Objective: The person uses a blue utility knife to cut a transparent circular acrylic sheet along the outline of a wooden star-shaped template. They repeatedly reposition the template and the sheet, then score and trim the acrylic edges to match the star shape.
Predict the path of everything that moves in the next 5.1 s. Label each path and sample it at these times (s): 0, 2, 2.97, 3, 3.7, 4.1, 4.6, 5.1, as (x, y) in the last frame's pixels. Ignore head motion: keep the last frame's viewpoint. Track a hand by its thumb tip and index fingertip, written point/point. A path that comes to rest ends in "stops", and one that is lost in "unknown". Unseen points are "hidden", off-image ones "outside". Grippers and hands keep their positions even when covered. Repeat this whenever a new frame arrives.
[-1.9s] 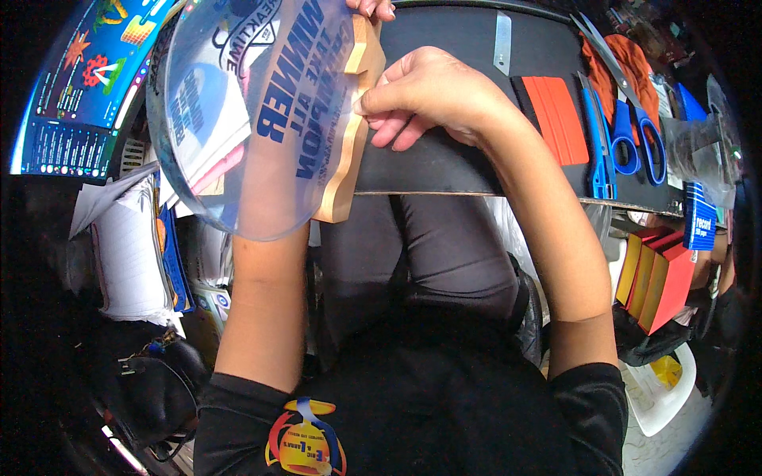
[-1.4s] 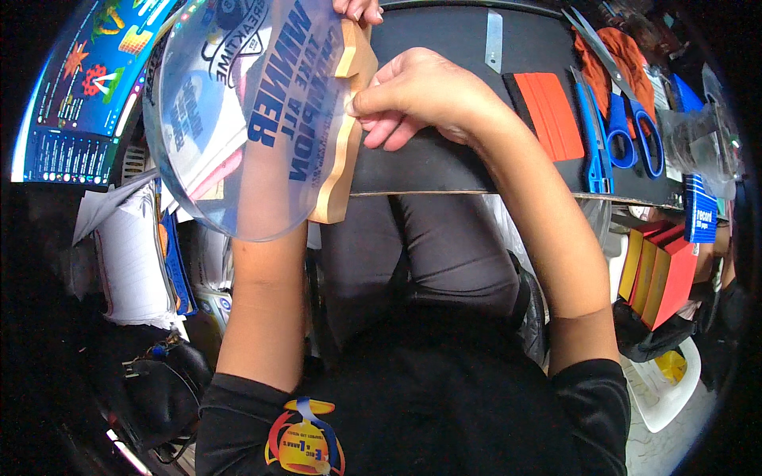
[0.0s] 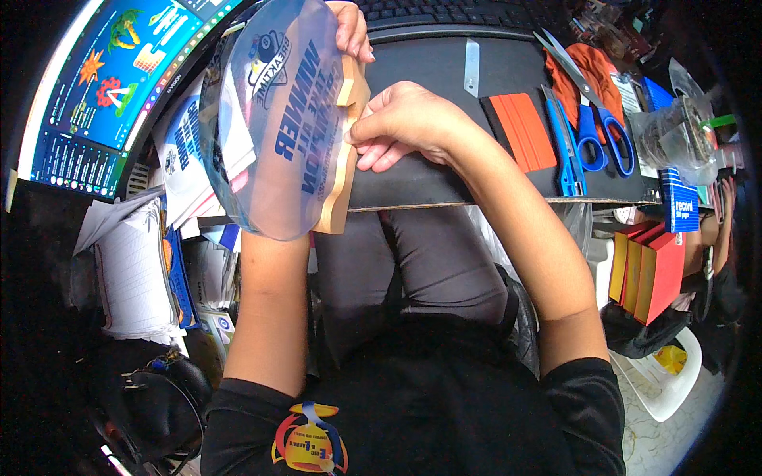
round acrylic plaque with wooden base: (289, 123) (286, 119) (266, 122) (264, 122) (277, 120) (281, 120) (315, 100) (391, 63)
left hand: outside/(326, 43) outside/(332, 44) (272, 15)/(299, 54) (273, 15)/(299, 54) (279, 14)/(311, 49) (296, 7)/(324, 31) (273, 17)/(294, 15) outside/(333, 15)
right hand: (348, 136)/(357, 139) (347, 134)/(353, 140) (320, 131)/(334, 138) (320, 132)/(332, 138) (337, 152)/(327, 117) (341, 157)/(328, 136) (384, 100)/(380, 110) (554, 82)/(555, 78)

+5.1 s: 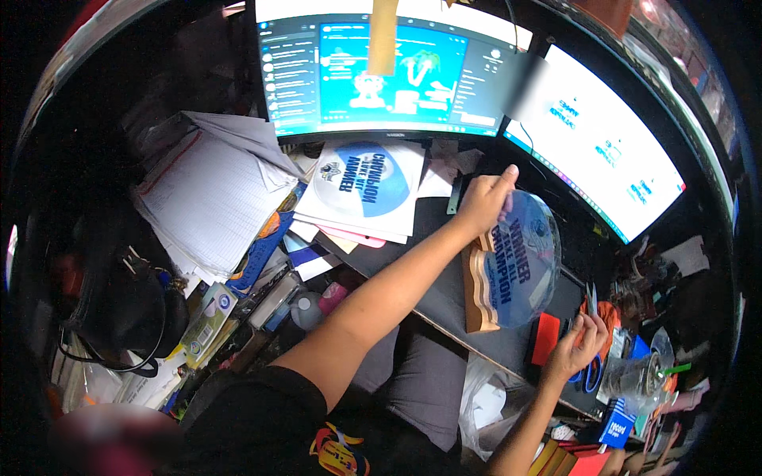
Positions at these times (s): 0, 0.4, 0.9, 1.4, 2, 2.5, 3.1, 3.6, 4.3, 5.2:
round acrylic plaque with wooden base: (514, 259) (515, 258) (515, 260) (508, 245) (528, 245) (508, 258) stops
blue utility knife: (555, 355) (555, 355) (552, 336) (549, 334) (509, 338) stops
blue-handled scissors: (592, 339) (592, 339) (592, 339) (592, 339) (592, 339) (590, 331) (584, 347) (567, 305) (535, 314) (535, 314)
orange cloth: (605, 321) (605, 321) (605, 321) (605, 321) (605, 321) (605, 321) (605, 321) (605, 321) (591, 325) (572, 325)
orange squeegee card: (544, 339) (544, 339) (544, 339) (537, 333) (522, 319) stops
black computer mouse: (602, 364) (602, 364) (602, 364) (602, 364) (602, 364) (602, 364) (602, 364) (602, 364) (602, 364) (597, 344)
left hand: (512, 167)/(509, 204) (518, 171)/(520, 203) (522, 171)/(523, 198) (566, 292)/(562, 274) (514, 282)/(532, 218) (501, 363)/(517, 347) (399, 325)/(399, 326) (397, 323)/(405, 331) (398, 324)/(404, 333) (406, 323)/(410, 331)
right hand: (580, 320)/(582, 317) (579, 330)/(591, 319) (541, 364)/(560, 345) (537, 354)/(552, 333) (547, 338)/(574, 320) (575, 341)/(596, 328) (551, 370)/(594, 360) (553, 339)/(580, 311) (559, 339)/(573, 332) (590, 348)/(606, 334)

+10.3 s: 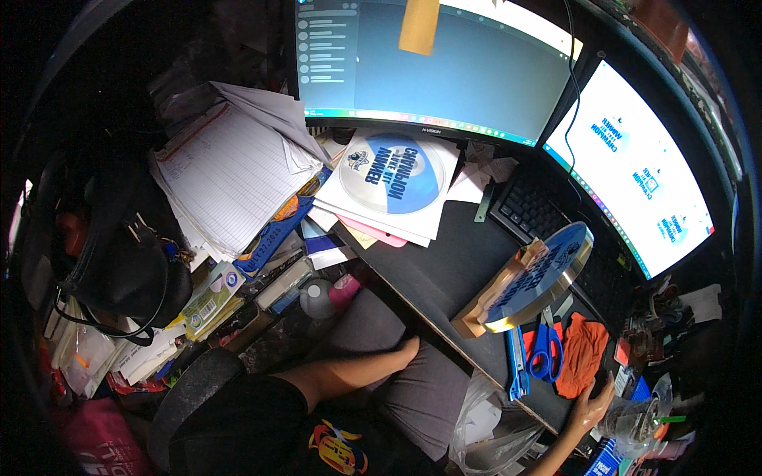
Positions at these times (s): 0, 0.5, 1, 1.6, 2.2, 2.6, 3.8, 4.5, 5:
round acrylic plaque with wooden base: (531, 280) (531, 280) (531, 280) (531, 280) (531, 280) (531, 280) (529, 261) (531, 265) (531, 267)
black computer mouse: (601, 381) (601, 380) (600, 379) (600, 379) (600, 380) (598, 381) (596, 399) (600, 380) (598, 380)
left hand: (422, 327)/(421, 332) (423, 327)/(422, 332) (424, 328)/(423, 333) (424, 328)/(423, 333) (423, 330)/(421, 335) (434, 358)/(432, 354) (508, 295)/(506, 273) (495, 302)/(499, 281) (499, 302)/(498, 285)
right hand: (596, 382)/(610, 374) (596, 381)/(611, 372) (594, 383)/(610, 373) (595, 382)/(611, 371) (596, 381)/(611, 374) (595, 379)/(612, 373) (532, 367)/(549, 357) (594, 378)/(607, 369) (595, 379)/(606, 371)

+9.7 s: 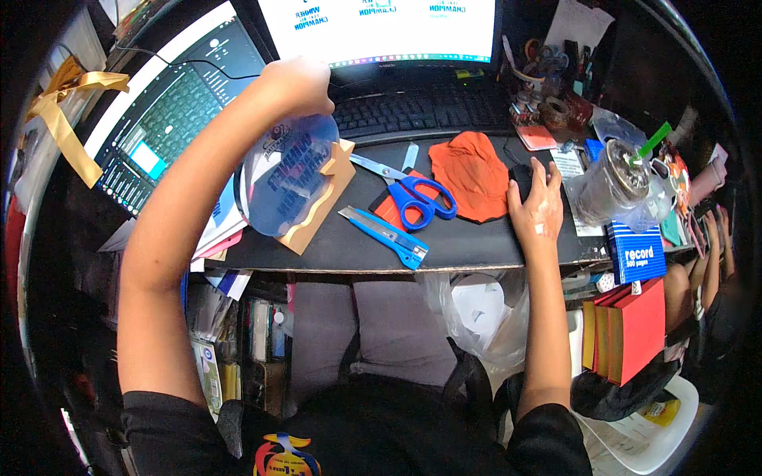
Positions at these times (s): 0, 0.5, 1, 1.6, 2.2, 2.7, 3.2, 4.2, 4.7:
round acrylic plaque with wooden base: (293, 178) (293, 178) (293, 178) (296, 174) (282, 173) (281, 172) (291, 171) (311, 159) (309, 165)
left hand: (322, 109)/(306, 94) (334, 141)/(325, 119) (279, 115)/(273, 106) (265, 237)/(236, 215) (280, 227)/(224, 196) (277, 210)/(248, 187) (255, 144)/(237, 108) (333, 118)/(313, 107) (356, 143)/(320, 113)

